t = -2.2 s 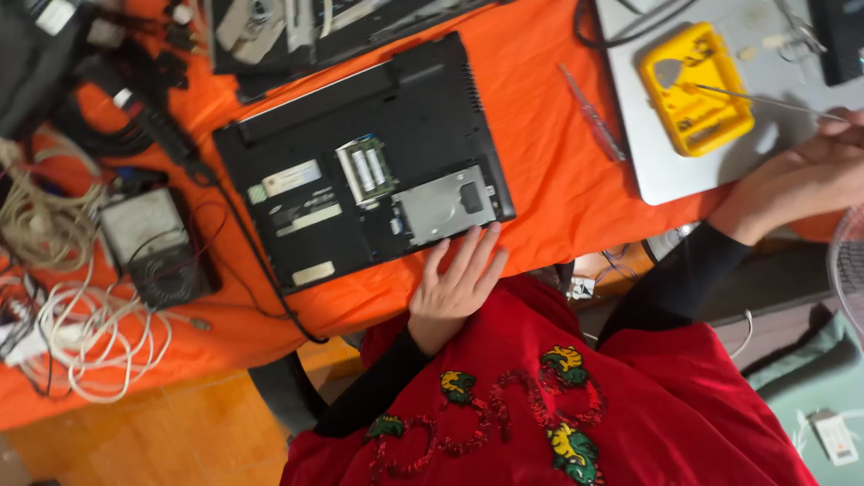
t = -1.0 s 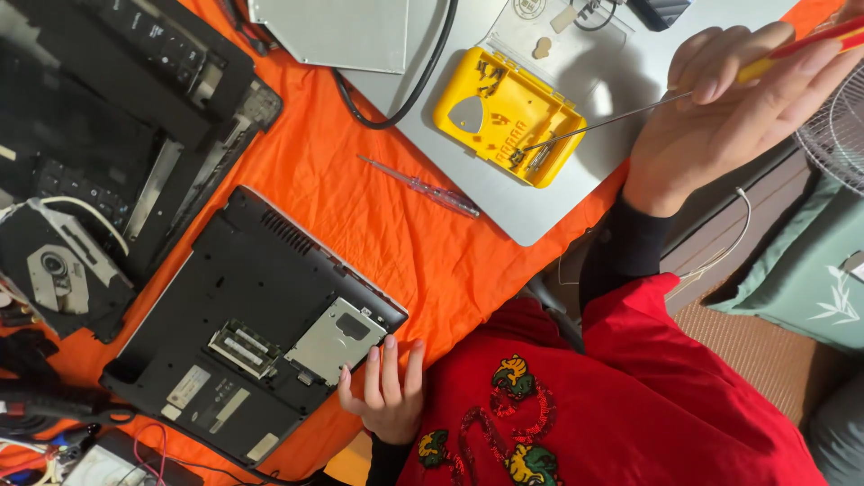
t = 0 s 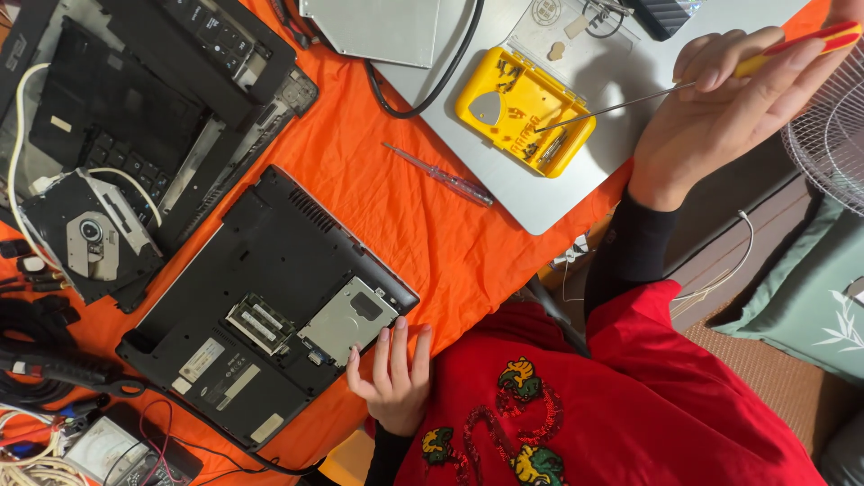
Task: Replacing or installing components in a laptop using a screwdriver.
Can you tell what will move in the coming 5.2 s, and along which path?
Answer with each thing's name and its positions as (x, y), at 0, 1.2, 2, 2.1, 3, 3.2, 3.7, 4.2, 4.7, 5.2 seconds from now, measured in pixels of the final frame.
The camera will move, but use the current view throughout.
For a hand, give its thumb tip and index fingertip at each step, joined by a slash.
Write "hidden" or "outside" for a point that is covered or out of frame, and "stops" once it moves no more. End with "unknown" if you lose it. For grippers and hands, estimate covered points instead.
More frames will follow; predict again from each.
long screwdriver with yellow and red handle: (702, 82) (702, 77) (659, 29) (640, 32) (442, 171) (415, 192) (393, 207) (387, 214) stops
left hand: (418, 330)/(421, 327) (415, 321)/(419, 316) (423, 311)/(421, 293) (424, 309)/(424, 282) (434, 291)/(427, 263) (433, 288)/(424, 260) (431, 285)/(423, 260) stops
right hand: (799, 63)/(836, 32) (816, 55)/(844, 10) (760, 15)/outside (737, 15)/outside (487, 146)/(485, 124) (448, 171)/(451, 152) (421, 190)/(426, 170) (414, 202)/(423, 177) stops

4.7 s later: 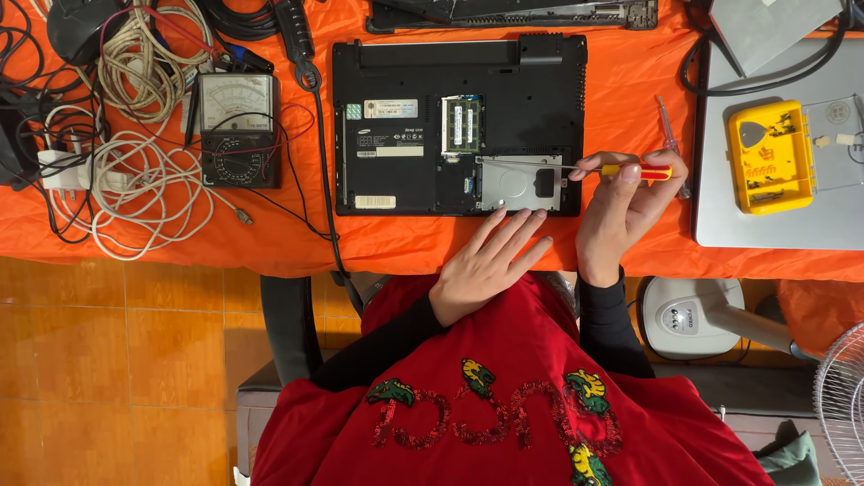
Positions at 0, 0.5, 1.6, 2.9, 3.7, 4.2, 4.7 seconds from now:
long screwdriver with yellow and red handle: (586, 167) (587, 169) (582, 170) (498, 109) (487, 122) (497, 126) (489, 119)
left hand: (520, 259)/(545, 233) (520, 258)/(546, 232) (520, 257)/(545, 231) (520, 253)/(539, 230) (532, 249)/(562, 218) (553, 248)/(585, 208) (551, 245)/(587, 215)
right hand: (631, 169)/(640, 163) (631, 171)/(642, 166) (620, 170)/(636, 167) (482, 123)/(477, 72) (479, 125)/(473, 86) (482, 136)/(476, 99) (483, 123)/(462, 94)

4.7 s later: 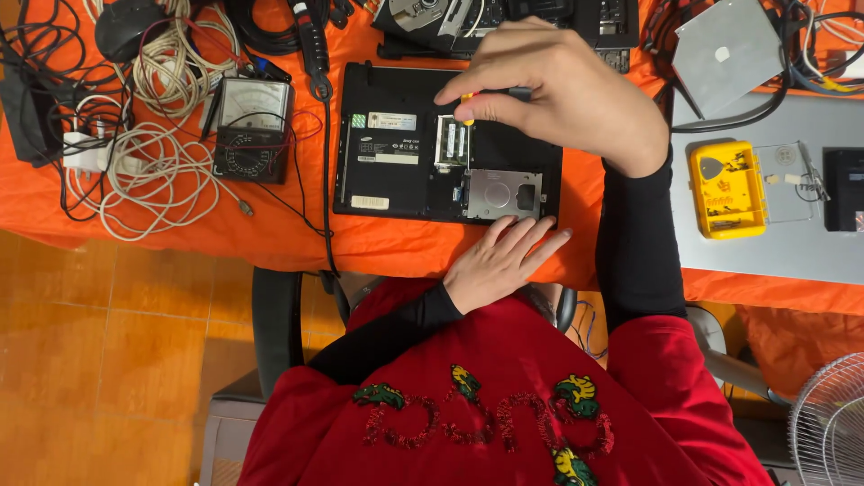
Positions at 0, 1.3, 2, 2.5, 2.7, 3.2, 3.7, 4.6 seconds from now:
long screwdriver with yellow and red handle: (467, 115) (471, 92) (476, 80) (481, 81) (480, 83) (477, 94) (482, 93) (476, 88)
left hand: (531, 259)/(562, 229) (526, 250)/(570, 211) stops
right hand: (462, 117)/(446, 93) (475, 95)/(436, 60) (470, 86)/(443, 55) (470, 94)/(450, 66) (476, 93)/(446, 63) (475, 98)/(449, 68) (479, 98)/(447, 73) (472, 90)/(445, 65)

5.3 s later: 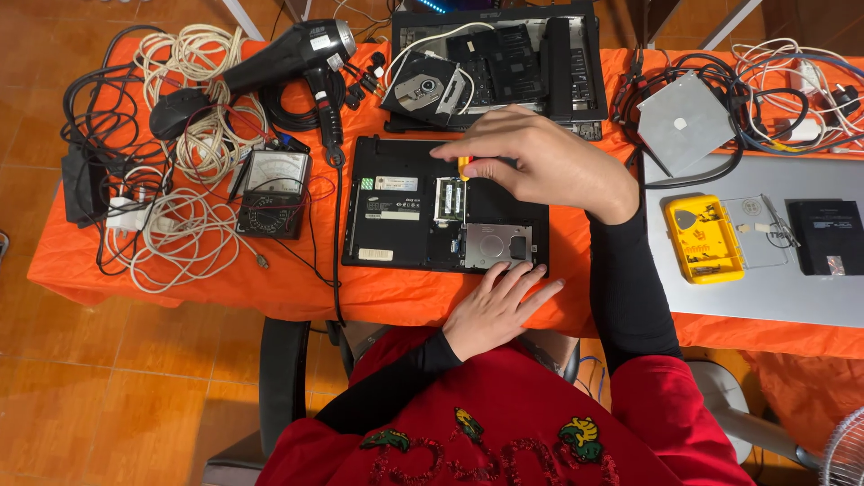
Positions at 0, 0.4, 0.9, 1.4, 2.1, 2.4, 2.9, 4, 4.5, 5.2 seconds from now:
long screwdriver with yellow and red handle: (464, 173) (463, 173) (462, 175) (461, 175) (461, 180) (461, 178) (461, 181) (563, 121) (702, 82) (837, 227)
left hand: (524, 315)/(558, 280) (525, 317)/(557, 279) (523, 313)/(556, 278) (523, 313)/(556, 277) (524, 311)/(557, 277) (526, 314)/(556, 278) (526, 316)/(556, 280) (510, 327)/(492, 264) (426, 284)/(408, 243) (413, 277)/(417, 234)
right hand: (467, 179)/(435, 157) (463, 179)/(436, 160) (459, 174)/(437, 156) (458, 178)/(436, 159) (456, 190)/(440, 170) (455, 195)/(448, 175) (457, 197)/(449, 178) (567, 117)/(558, 91) (816, 122)/(783, 121) outside

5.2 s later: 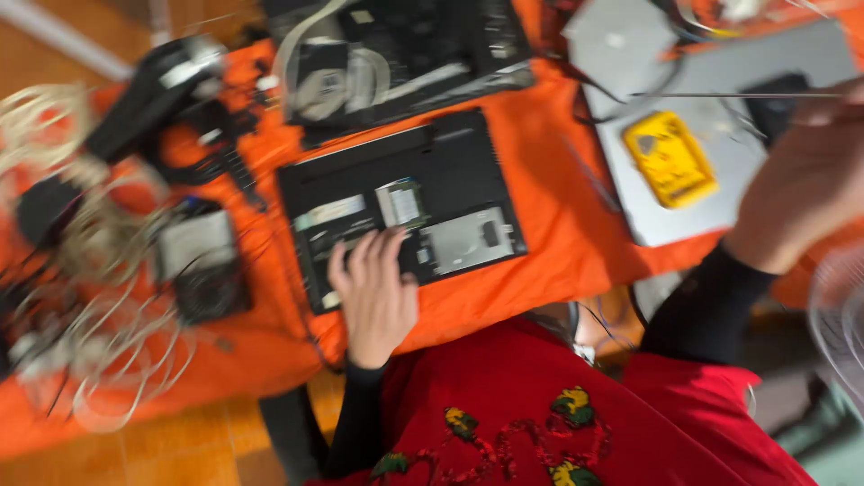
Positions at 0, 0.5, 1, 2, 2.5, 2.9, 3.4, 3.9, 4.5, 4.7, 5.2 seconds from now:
long screwdriver with yellow and red handle: (797, 94) (857, 194) (814, 185) (796, 185) (807, 180) (808, 175) (765, 144) (626, 168) (548, 197) stops
left hand: (404, 272)/(394, 229) (396, 278)/(384, 248) (377, 287)/(366, 262) (377, 287)/(370, 259) (388, 274)/(384, 244) (394, 270)/(394, 237) (427, 253)/(401, 214) (447, 256)/(429, 221) (446, 257)/(439, 226) stops
right hand: outside/(840, 125) outside outside outside/(849, 172) outside outside (832, 145)/(788, 167) (694, 153)/(674, 138) (597, 174)/(582, 167) (600, 180)/(589, 172) (600, 179)/(588, 169)

